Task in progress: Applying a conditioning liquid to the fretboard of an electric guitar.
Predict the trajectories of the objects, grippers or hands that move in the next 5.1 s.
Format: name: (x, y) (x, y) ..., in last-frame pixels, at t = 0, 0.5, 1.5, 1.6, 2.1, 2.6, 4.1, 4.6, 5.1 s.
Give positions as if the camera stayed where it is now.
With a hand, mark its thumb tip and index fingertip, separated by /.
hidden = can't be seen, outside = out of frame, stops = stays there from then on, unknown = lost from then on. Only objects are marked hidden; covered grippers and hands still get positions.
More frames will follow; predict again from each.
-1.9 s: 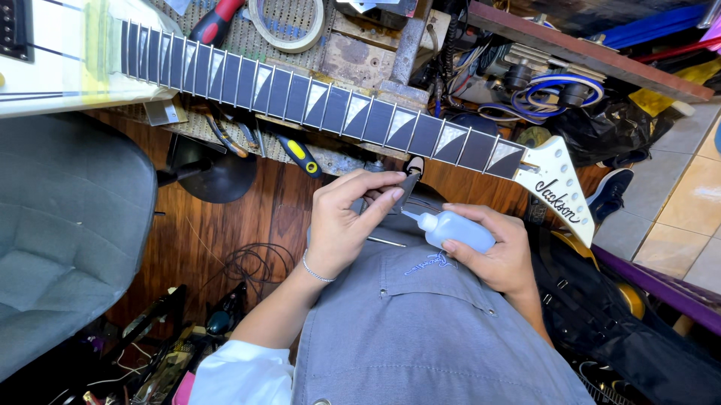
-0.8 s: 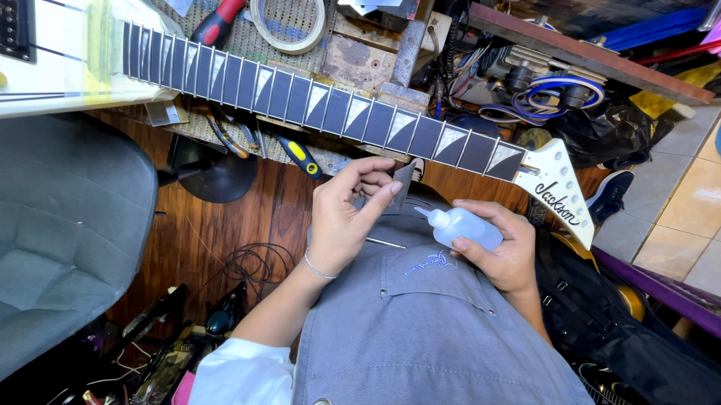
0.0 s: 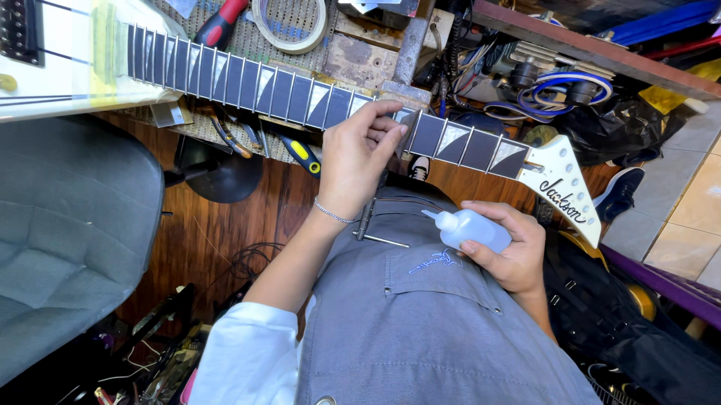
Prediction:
translucent plastic squeeze bottle: (473, 232) (478, 230) (480, 230) (481, 231) (484, 232) (486, 238) (494, 239) (494, 234) (496, 233)
small flat triangular metal tool: (407, 128) (410, 127) (412, 123) (414, 120) (406, 147) (417, 118) (417, 117) (407, 148) (408, 147)
left hand: (400, 128)/(399, 108) (405, 125)/(408, 110) (409, 124)/(410, 109) (410, 119)/(411, 106) (402, 145)/(404, 132) (412, 117)/(416, 105) (412, 119)/(417, 107) (403, 142)/(407, 131) (402, 143)/(408, 132)
right hand: (461, 240)/(465, 205) (465, 239)/(470, 203) (465, 242)/(470, 205) (467, 241)/(472, 204) (466, 248)/(472, 209) (470, 250)/(475, 213) (487, 246)/(495, 210) stops

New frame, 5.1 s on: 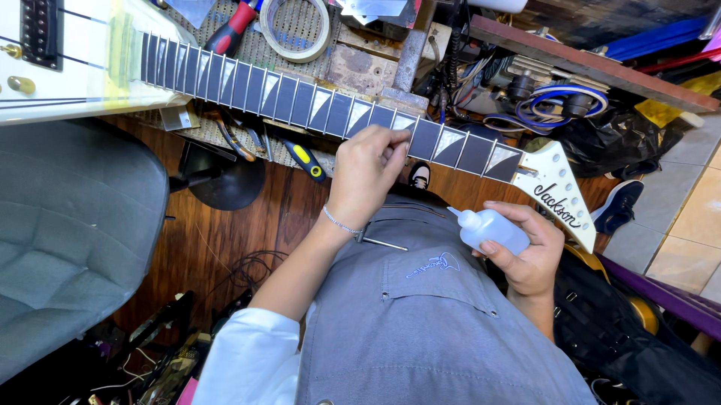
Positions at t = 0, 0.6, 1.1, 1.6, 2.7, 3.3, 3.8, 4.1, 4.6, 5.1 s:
translucent plastic squeeze bottle: (492, 233) (490, 235) (487, 232) (480, 228) (465, 228) (464, 232) (468, 237) (474, 238) (483, 235) (485, 235)
small flat triangular metal tool: (407, 150) (415, 121) (399, 170) (397, 190) (401, 211) (402, 212) (400, 186) (407, 137) (411, 127) (411, 127)
left hand: (401, 145)/(407, 135) (410, 121)/(415, 110) (396, 164)/(400, 154) (392, 189)/(392, 175) (397, 207)/(397, 197) (398, 209)/(399, 196) (395, 184)/(396, 169) (402, 134)/(405, 121) (406, 123)/(409, 112) (408, 122)/(411, 111)
right hand: (483, 244)/(491, 207) (483, 242)/(490, 207) (484, 240)/(491, 204) (469, 237)/(477, 203) (450, 237)/(453, 205) (450, 241)/(454, 209) (454, 247)/(456, 215) (459, 248)/(463, 216) (470, 245)/(473, 213) (469, 244)/(474, 211)

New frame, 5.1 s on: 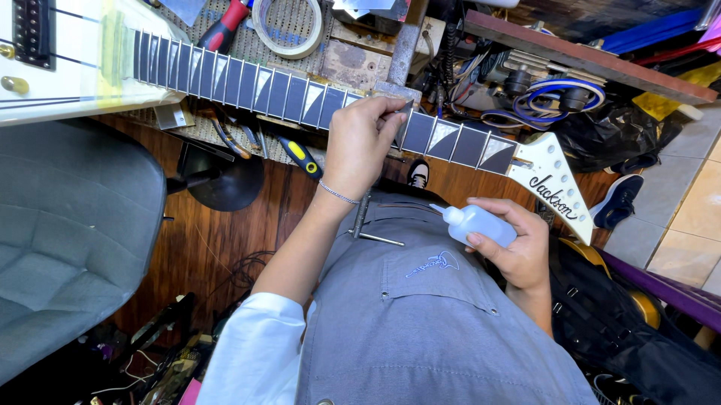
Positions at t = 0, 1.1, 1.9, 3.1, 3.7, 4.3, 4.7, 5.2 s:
translucent plastic squeeze bottle: (480, 227) (478, 225) (475, 223) (504, 225) (479, 215) (501, 227) (512, 223) (513, 221)
small flat triangular metal tool: (404, 120) (405, 124) (392, 167) (386, 163) (362, 154) (388, 159) (392, 161) (393, 163)
left hand: (401, 116)/(403, 105) (399, 118)/(403, 109) (386, 165)/(390, 155) (381, 161)/(380, 148) (356, 151)/(355, 139) (384, 158)/(380, 144) stops
right hand: (464, 236)/(469, 204) (458, 236)/(463, 200) (456, 236)/(461, 200) (503, 238)/(498, 199) (478, 228)/(478, 189) (506, 238)/(504, 199) (517, 234)/(511, 195) (516, 235)/(509, 196)

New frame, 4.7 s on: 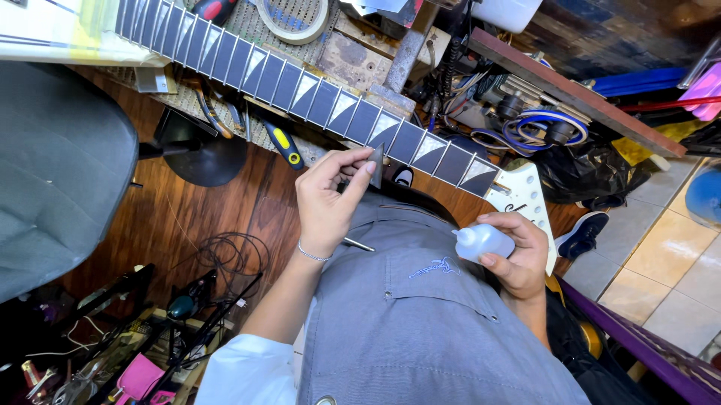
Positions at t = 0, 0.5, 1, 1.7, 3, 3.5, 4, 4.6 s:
translucent plastic squeeze bottle: (483, 244) (485, 243) (475, 241) (461, 244) (499, 238) (466, 223) (454, 220) (452, 226)
small flat triangular metal tool: (376, 165) (377, 168) (367, 164) (354, 164) (374, 146) (342, 132) (393, 169) (385, 193)
left hand: (372, 163)/(369, 148) (372, 165)/(371, 150) (363, 160)/(362, 145) (350, 161)/(349, 149) (369, 143)/(366, 128) (337, 130)/(333, 117) (384, 171)/(377, 153) (375, 196)/(361, 180)
right hand: (486, 256)/(487, 217) (486, 256)/(485, 218) (477, 253)/(475, 214) (460, 257)/(462, 216) (504, 248)/(504, 212) (464, 235)/(465, 197) (431, 239)/(448, 205) (431, 242)/(453, 210)

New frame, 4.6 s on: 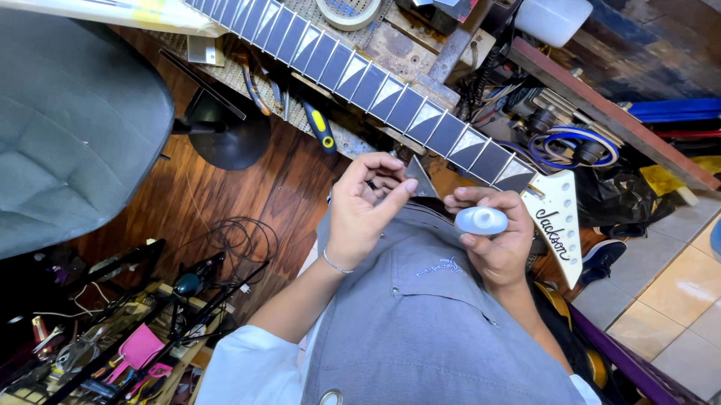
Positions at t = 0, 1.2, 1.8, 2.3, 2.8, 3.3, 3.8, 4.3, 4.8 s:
translucent plastic squeeze bottle: (481, 222) (499, 200) (459, 197) (451, 220) (450, 218) (405, 205) (391, 201) (403, 201) (397, 198)
small flat triangular metal tool: (419, 180) (403, 128) (379, 105) (362, 117) (356, 136) (329, 129) (328, 107) (341, 131) (344, 128)
left hand: (409, 182)/(397, 164) (394, 130)/(383, 117) (372, 105)/(365, 88) (351, 113)/(345, 96) (347, 136)/(348, 117) (319, 133)/(324, 133) (313, 118)/(315, 112) (332, 142)/(336, 114) (335, 136)/(343, 110)
right hand: (458, 235)/(483, 207) (478, 215)/(503, 184) (440, 209)/(467, 183) (430, 231)/(459, 205) (431, 230)/(457, 203) (386, 213)/(414, 192) (369, 206)/(400, 190) (389, 211)/(410, 187) (388, 201)/(411, 175)

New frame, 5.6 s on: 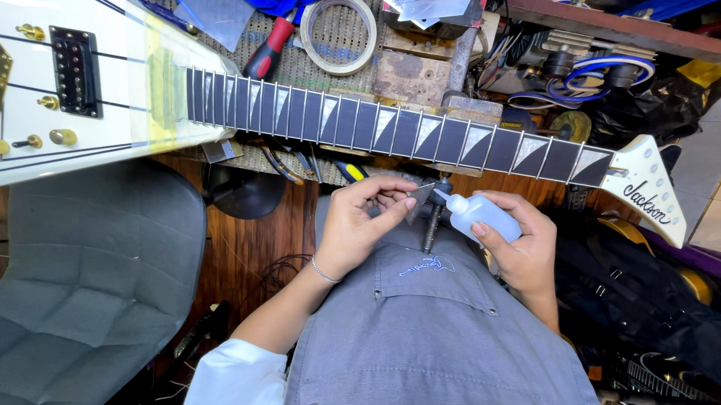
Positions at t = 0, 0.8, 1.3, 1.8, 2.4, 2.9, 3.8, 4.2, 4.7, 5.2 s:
translucent plastic squeeze bottle: (483, 218) (485, 220) (480, 223) (480, 227) (477, 229) (475, 236) (472, 241) (474, 240) (477, 238) (483, 236)
right hand: (470, 219)/(478, 193) (472, 217)/(478, 192) (468, 221)/(474, 194) (469, 227)/(472, 201) (466, 231)/(468, 204) (463, 239)/(465, 212) (458, 247)/(457, 219) (459, 244)/(458, 217) (464, 242)/(462, 214) (474, 244)/(474, 212)

